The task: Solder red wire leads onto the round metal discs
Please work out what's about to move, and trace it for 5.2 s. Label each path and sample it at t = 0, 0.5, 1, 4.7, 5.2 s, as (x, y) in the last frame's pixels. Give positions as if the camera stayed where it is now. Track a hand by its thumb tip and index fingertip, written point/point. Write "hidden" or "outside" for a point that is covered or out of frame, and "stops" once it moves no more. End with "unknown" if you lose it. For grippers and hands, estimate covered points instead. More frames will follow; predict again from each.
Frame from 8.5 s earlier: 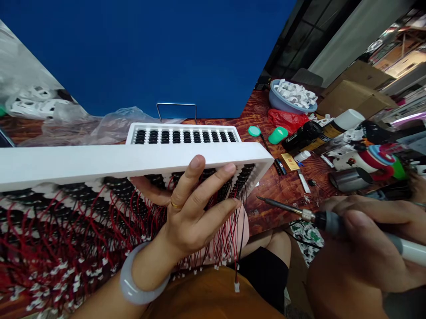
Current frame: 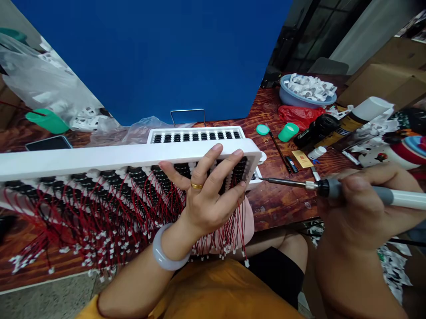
white and grey soldering iron: (369, 193) (366, 190) (356, 178) (355, 200) (328, 195)
right hand: (339, 177)/(348, 186) (339, 174)/(346, 185) (333, 165)/(343, 182) (310, 183)/(325, 191) (287, 176)/(295, 190)

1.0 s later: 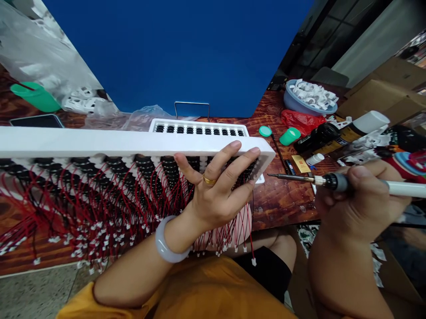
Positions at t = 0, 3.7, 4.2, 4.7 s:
white and grey soldering iron: (369, 185) (374, 206) (349, 200) (333, 191)
red and black wire lead with white plug: (251, 220) (247, 219) (244, 217) (242, 217)
left hand: (253, 185)/(252, 188) (233, 190)/(244, 188) (230, 189)/(244, 186) (230, 190)/(240, 186)
right hand: (348, 172)/(354, 189) (328, 186)/(342, 196) (310, 178)/(309, 192) (294, 171)/(300, 187)

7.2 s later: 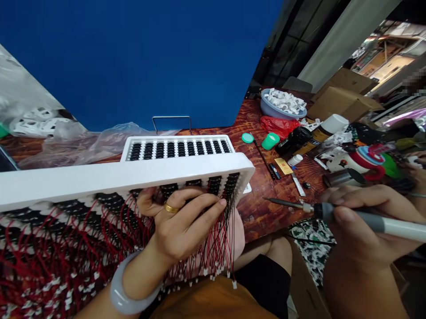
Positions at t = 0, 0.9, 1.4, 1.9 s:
white and grey soldering iron: (373, 222) (295, 215) (293, 213) (292, 212)
red and black wire lead with white plug: (232, 241) (228, 235) (223, 236) (225, 237)
left hand: (211, 207)/(222, 203) (212, 212)/(224, 208) (207, 209)/(218, 209) (208, 210)/(217, 214)
right hand: (332, 207)/(344, 210) (288, 209)/(289, 207) (285, 207)/(287, 205) (284, 206)/(286, 204)

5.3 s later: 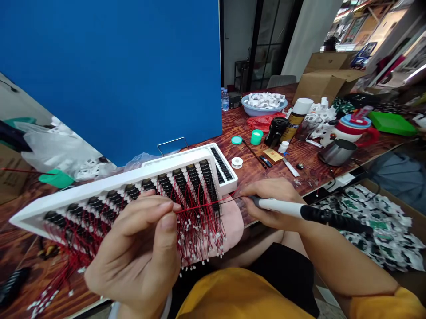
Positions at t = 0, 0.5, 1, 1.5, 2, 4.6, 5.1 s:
white and grey soldering iron: (290, 208) (285, 225) (277, 226) (279, 206) (284, 158) (233, 162) (230, 162)
red and black wire lead with white plug: (203, 206) (192, 247) (182, 234) (177, 245) (214, 208) (213, 204) (213, 203)
right hand: (247, 200)/(243, 199) (233, 208)/(229, 211) (230, 208)/(227, 210) (234, 198)/(232, 196) (267, 157)/(280, 154) (210, 163)/(235, 170) (209, 165)/(232, 169)

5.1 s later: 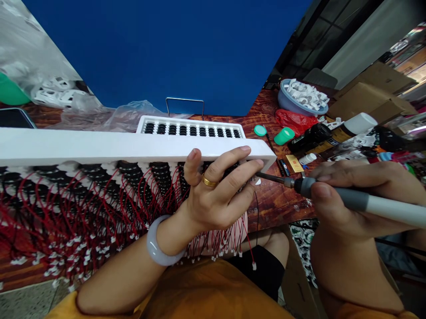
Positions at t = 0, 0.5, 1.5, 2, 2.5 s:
white and grey soldering iron: (358, 200) (384, 215) (359, 209) (398, 222) (418, 231)
left hand: (251, 186)/(254, 192) (249, 186)/(254, 190) (247, 185)/(254, 190) (247, 188)/(254, 189) (225, 193)/(232, 196)
right hand: (311, 188)/(318, 197) (330, 194)/(329, 205) (312, 187)/(318, 201) (354, 201)/(347, 212) (356, 207)/(379, 215)

